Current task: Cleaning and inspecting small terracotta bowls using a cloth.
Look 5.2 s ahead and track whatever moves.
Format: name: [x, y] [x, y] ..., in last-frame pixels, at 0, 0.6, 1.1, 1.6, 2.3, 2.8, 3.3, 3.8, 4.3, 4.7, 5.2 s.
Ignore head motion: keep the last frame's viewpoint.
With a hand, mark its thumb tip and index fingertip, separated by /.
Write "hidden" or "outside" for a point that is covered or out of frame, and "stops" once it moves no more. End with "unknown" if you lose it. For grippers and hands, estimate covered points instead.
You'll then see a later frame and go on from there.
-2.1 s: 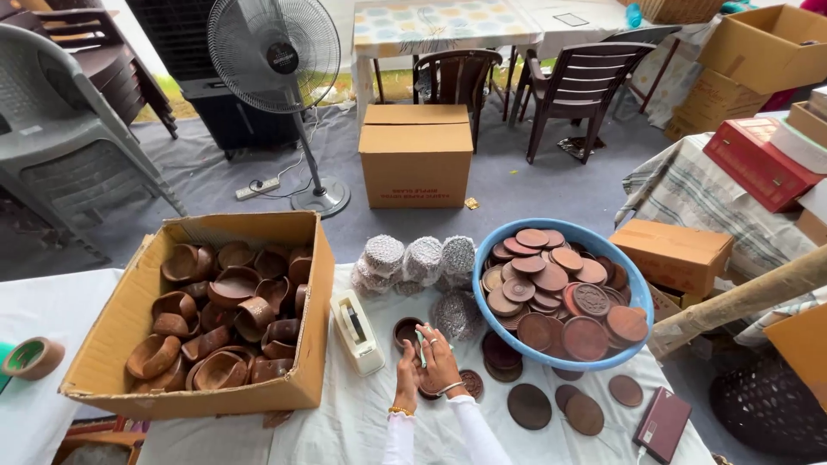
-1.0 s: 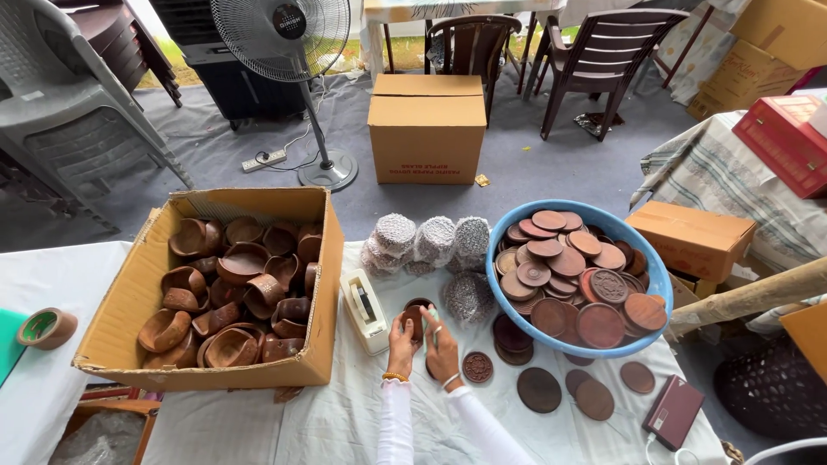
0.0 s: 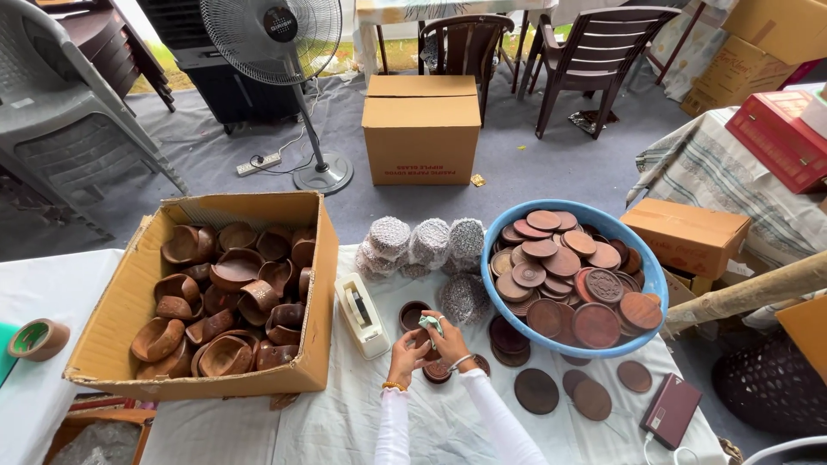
small green cloth: [430, 324] [435, 320] [421, 342] [434, 328] [439, 321] [438, 331] [431, 337] [436, 323] [440, 323] [418, 343] [417, 341]
left hand: [428, 339]/[425, 330] [422, 334]/[415, 326] [414, 331]/[400, 321] [427, 342]/[419, 330] [424, 340]/[420, 330] [426, 344]/[421, 333] [423, 338]/[413, 321] [427, 341]/[417, 322] [388, 329]/[419, 321] [394, 329]/[418, 315] [396, 329]/[424, 319]
right hand: [429, 325]/[425, 308] [433, 325]/[432, 305] [416, 350]/[432, 321] [435, 325]/[431, 310] [437, 323]/[429, 308] [438, 328]/[435, 309] [426, 340]/[439, 314] [429, 326]/[431, 306] [436, 330]/[443, 314] [426, 355]/[411, 333] [431, 353]/[413, 333]

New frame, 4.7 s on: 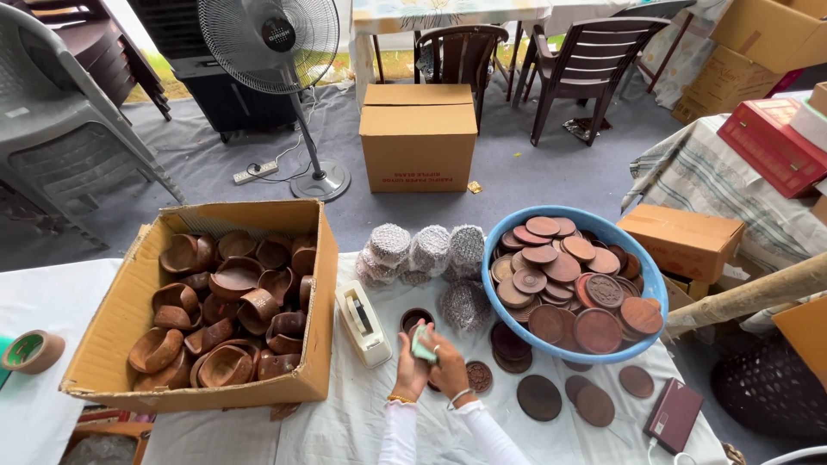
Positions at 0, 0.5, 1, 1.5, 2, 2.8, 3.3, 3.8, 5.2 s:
small green cloth: [423, 344] [422, 341] [425, 342] [435, 336] [432, 335] [445, 331] [430, 354] [429, 345] [428, 339]
right hand: [430, 355]/[416, 334] [435, 354]/[417, 334] [435, 357]/[414, 338] [438, 346]/[432, 324] [435, 341]/[430, 323] [444, 339]/[439, 332] [428, 356]/[422, 342] [430, 346]/[426, 332] [426, 339]/[424, 328]

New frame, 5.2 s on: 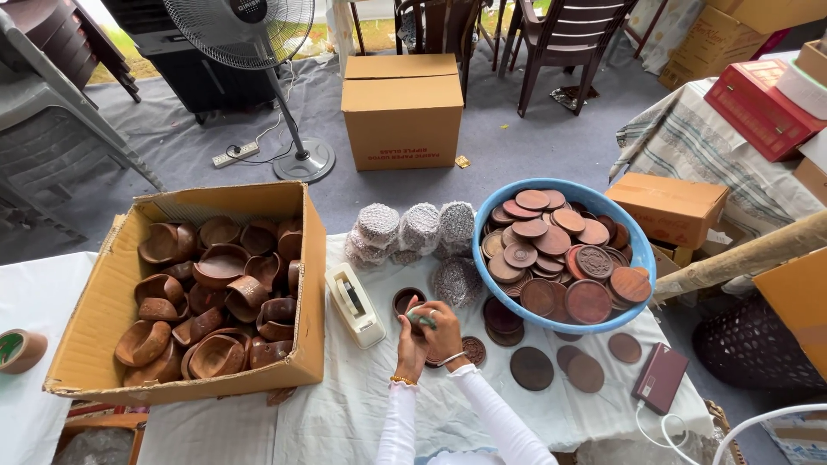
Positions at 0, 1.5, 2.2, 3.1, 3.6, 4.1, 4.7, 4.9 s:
small green cloth: [421, 319] [426, 332] [426, 326] [432, 330] [423, 329] [433, 312] [443, 315] [430, 314]
right hand: [420, 319]/[418, 308] [424, 335]/[421, 328] [422, 330]/[418, 324] [427, 325]/[429, 319] [415, 330]/[414, 319] [428, 313]/[427, 306] [438, 317]/[435, 311] [430, 319]/[426, 312]

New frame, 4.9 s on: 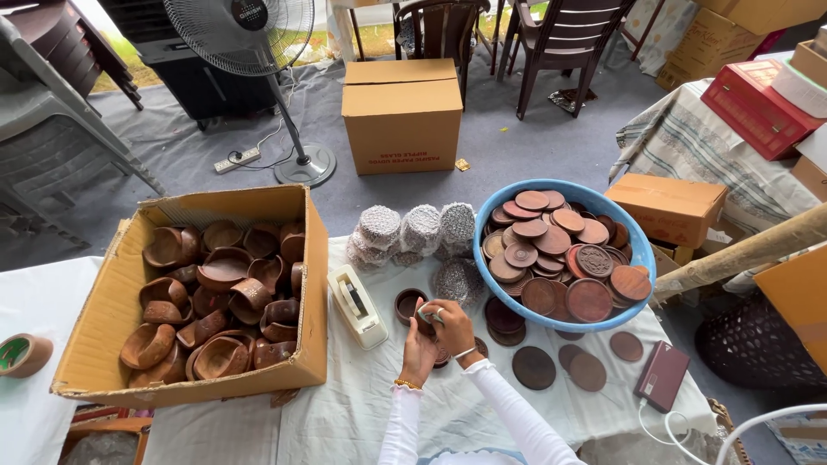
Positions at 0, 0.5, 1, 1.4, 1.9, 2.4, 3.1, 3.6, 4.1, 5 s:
small green cloth: [429, 314] [445, 308] [439, 325] [426, 323] [420, 313] [437, 309] [425, 316] [423, 315] [434, 308] [436, 322]
right hand: [429, 318]/[425, 311] [442, 314]/[437, 307] [437, 326]/[432, 320] [421, 339]/[417, 329] [423, 319]/[417, 310] [432, 313]/[427, 305] [427, 317]/[422, 309] [425, 313]/[421, 305] [428, 309]/[427, 301] [433, 319]/[432, 313]

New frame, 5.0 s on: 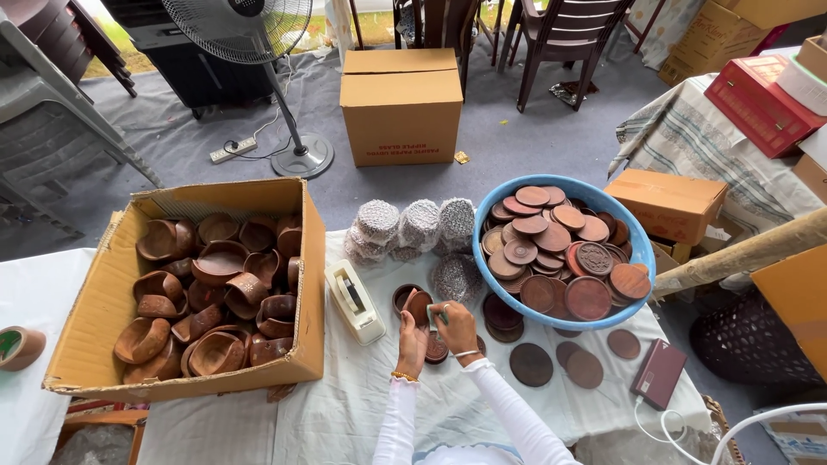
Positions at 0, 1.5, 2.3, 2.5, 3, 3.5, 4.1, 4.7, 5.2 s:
small green cloth: [435, 316] [432, 302] [434, 305] [432, 320] [427, 320] [435, 301] [440, 318] [437, 362] [481, 356]
round brown coaster: [420, 309] [422, 307] [421, 308] [421, 309] [421, 306] [423, 309] [431, 322] [418, 315] [405, 300]
left hand: [402, 308]/[414, 290] [407, 309]/[418, 291] [407, 309]/[418, 291] [404, 312]/[415, 293] [406, 308]/[418, 292] [420, 311]/[422, 295] [434, 322]/[429, 314] [406, 309]/[400, 311] [398, 311]/[387, 304]
right hand: [432, 313]/[431, 307] [425, 303]/[424, 295] [429, 302]/[429, 295] [427, 315]/[428, 309] [424, 312]/[424, 305] [430, 296]/[430, 286] [437, 315]/[432, 304] [433, 343]/[436, 337] [494, 344]/[491, 342]

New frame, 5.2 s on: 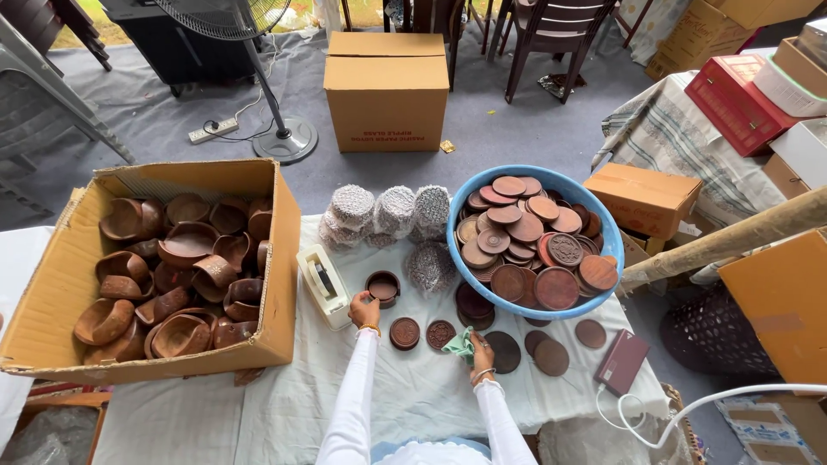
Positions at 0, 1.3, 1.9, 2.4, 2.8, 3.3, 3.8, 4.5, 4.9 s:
small green cloth: [460, 344] [440, 290] [408, 281] [401, 288] [398, 297] [401, 287] [400, 290] [399, 299] [404, 291]
round brown carved coaster: [404, 332] [400, 301] [400, 289] [394, 289] [387, 286] [391, 281] [394, 284] [391, 296] hidden
left hand: [378, 297]/[368, 291] [395, 296]/[398, 292] [404, 291]/[409, 287] [398, 292]/[401, 287] [389, 293]/[392, 286] [397, 290]/[400, 282] [407, 292]/[405, 283] [403, 295]/[403, 293] [403, 293]/[412, 292]
right hand: [473, 332]/[470, 330] [445, 276]/[450, 269] [407, 283]/[407, 270] [396, 299]/[388, 281] [393, 311]/[387, 288] [393, 304]/[389, 282] [399, 304]/[393, 280] [399, 308]/[395, 289] [392, 309]/[391, 287]

